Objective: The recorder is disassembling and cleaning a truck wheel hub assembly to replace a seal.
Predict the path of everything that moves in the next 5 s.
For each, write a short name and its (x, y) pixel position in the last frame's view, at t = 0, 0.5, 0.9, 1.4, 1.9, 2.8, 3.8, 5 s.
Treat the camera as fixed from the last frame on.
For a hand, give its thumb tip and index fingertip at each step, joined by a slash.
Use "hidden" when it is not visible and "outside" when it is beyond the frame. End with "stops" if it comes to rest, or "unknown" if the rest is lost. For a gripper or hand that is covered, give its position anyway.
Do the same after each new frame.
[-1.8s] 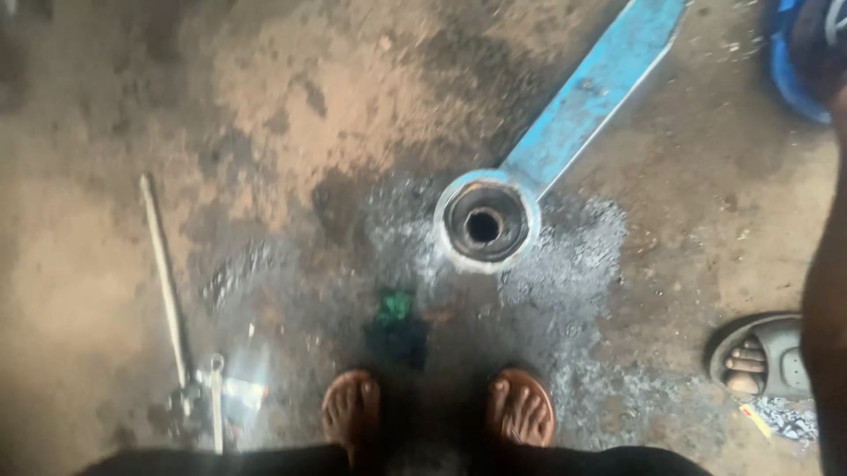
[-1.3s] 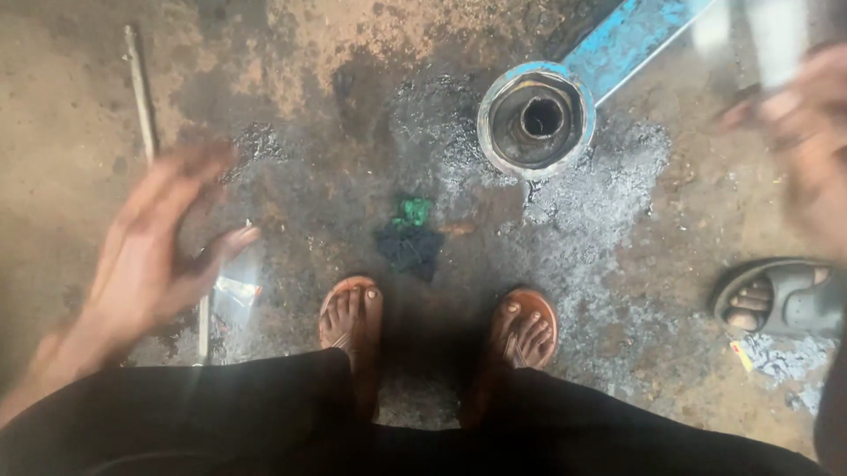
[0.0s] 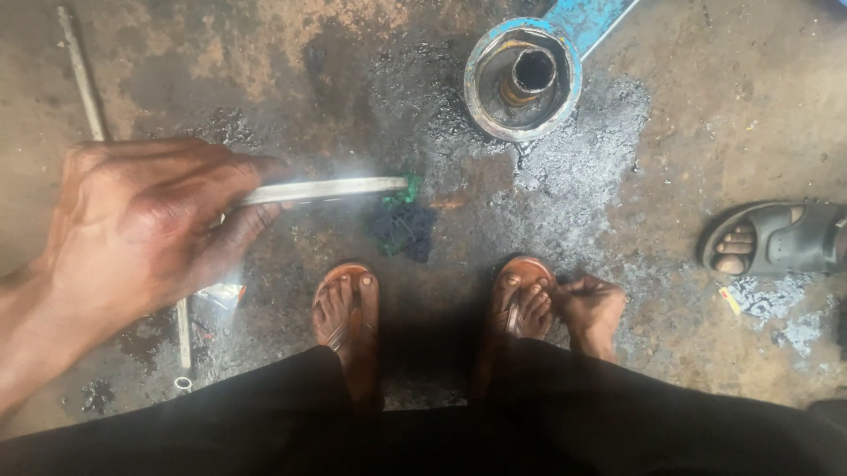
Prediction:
silver metal ring: (318, 190) (309, 201) (312, 208) (316, 220) (327, 223) (337, 234) (40, 400) outside
green and dark rag: (404, 222) (404, 222) (404, 222) (404, 222) (404, 222) (404, 222) (512, 230) (387, 294)
left hand: (258, 198)/(272, 179) (254, 214)/(268, 183) (255, 216)/(271, 190) (245, 225)/(267, 194) (256, 231)/(280, 198) (271, 237)/(283, 208) (19, 367)/(66, 278) outside
right hand: (554, 283)/(559, 290) (559, 304)/(547, 295) (562, 302)/(553, 291) (566, 294)/(551, 280) (569, 296)/(548, 271) (614, 209)/(626, 214) (485, 223)/(496, 200) (213, 95)/outside

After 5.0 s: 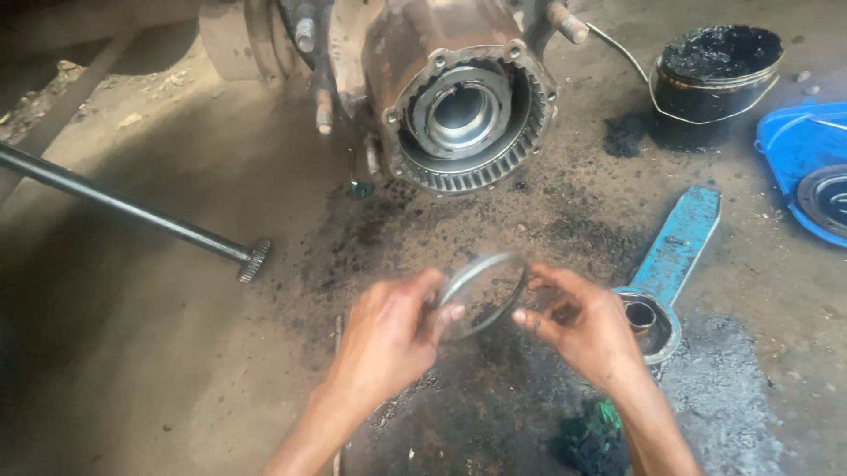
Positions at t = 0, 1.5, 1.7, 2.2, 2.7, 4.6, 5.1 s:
silver metal ring: (482, 295) (474, 125) (472, 125) (477, 126) (472, 121) hidden hidden
left hand: (448, 317)/(445, 304) (503, 194)/(422, 159) (505, 186)/(419, 154) (499, 182)/(417, 141) (485, 160)/(408, 122) unknown
right hand: (520, 311)/(529, 260) (503, 183)/(528, 127) (505, 178)/(529, 125) (505, 179)/(534, 112) (497, 161)/(524, 81) outside outside

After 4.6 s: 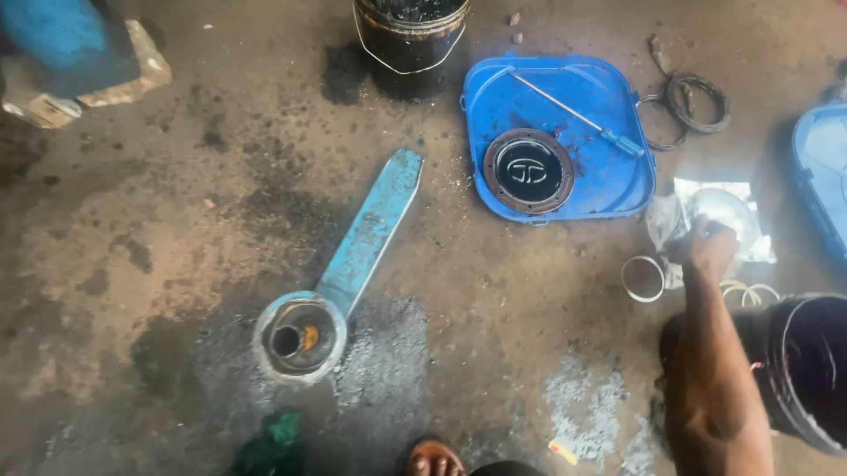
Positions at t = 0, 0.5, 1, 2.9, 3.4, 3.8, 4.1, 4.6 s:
blue-handled screwdriver: (578, 115) (578, 115) (578, 115) (578, 115) (484, 192) (334, 314) (213, 412) (238, 325)
clear plastic packet: (723, 218) (725, 219) (757, 145) hidden outside outside outside outside
grey and black oil seal: (721, 216) (726, 216) (761, 142) hidden outside outside outside outside
right hand: (701, 222)/(708, 222) (684, 223)/(702, 228) (778, 167)/(788, 160) (577, 191)/(597, 151) (422, 231)/(416, 211) unknown

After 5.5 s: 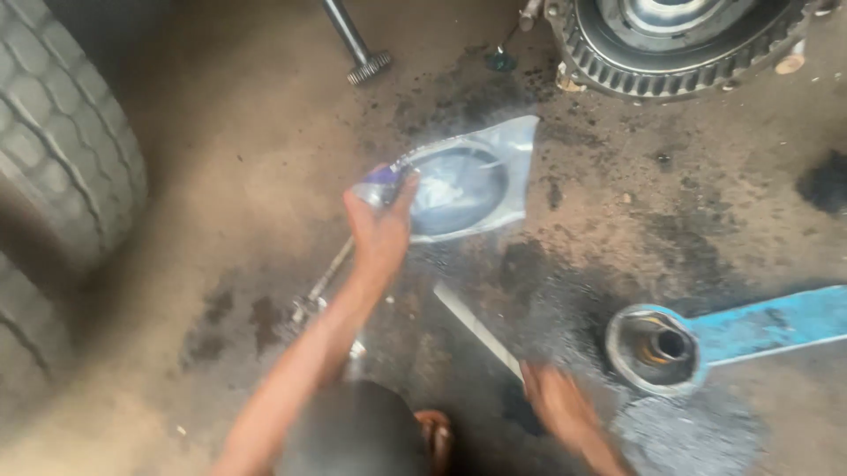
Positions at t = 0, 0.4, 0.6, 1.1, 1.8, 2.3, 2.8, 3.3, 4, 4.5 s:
blue-handled screwdriver: (496, 348) (701, 431) (508, 347) (512, 281) (523, 381) (544, 422) stops
clear plastic packet: (453, 185) (430, 183) (441, 184) (426, 184) (429, 186) (530, 278) (511, 307) (502, 309) (355, 222) (355, 222)
grey and black oil seal: (453, 190) (437, 189) (450, 189) (449, 187) (439, 189) (514, 261) (500, 283) (496, 289) (549, 288) (534, 305)
left hand: (412, 178)/(397, 174) (402, 173)/(398, 178) (411, 169)/(397, 166) (419, 172)/(419, 182) (409, 174)/(411, 177) (483, 252)/(482, 248) (470, 252)/(459, 239) (444, 244)/(438, 245) (393, 263)/(419, 270) (488, 300)/(501, 296)
right hand: (538, 380)/(542, 401) (673, 354)/(660, 367) (535, 371)/(540, 383) (544, 351)/(548, 359) (549, 421)/(552, 424) (521, 277)/(577, 226) (571, 296)/(556, 272) (556, 310)/(553, 301) (564, 341)/(568, 323) (576, 348)/(597, 309)

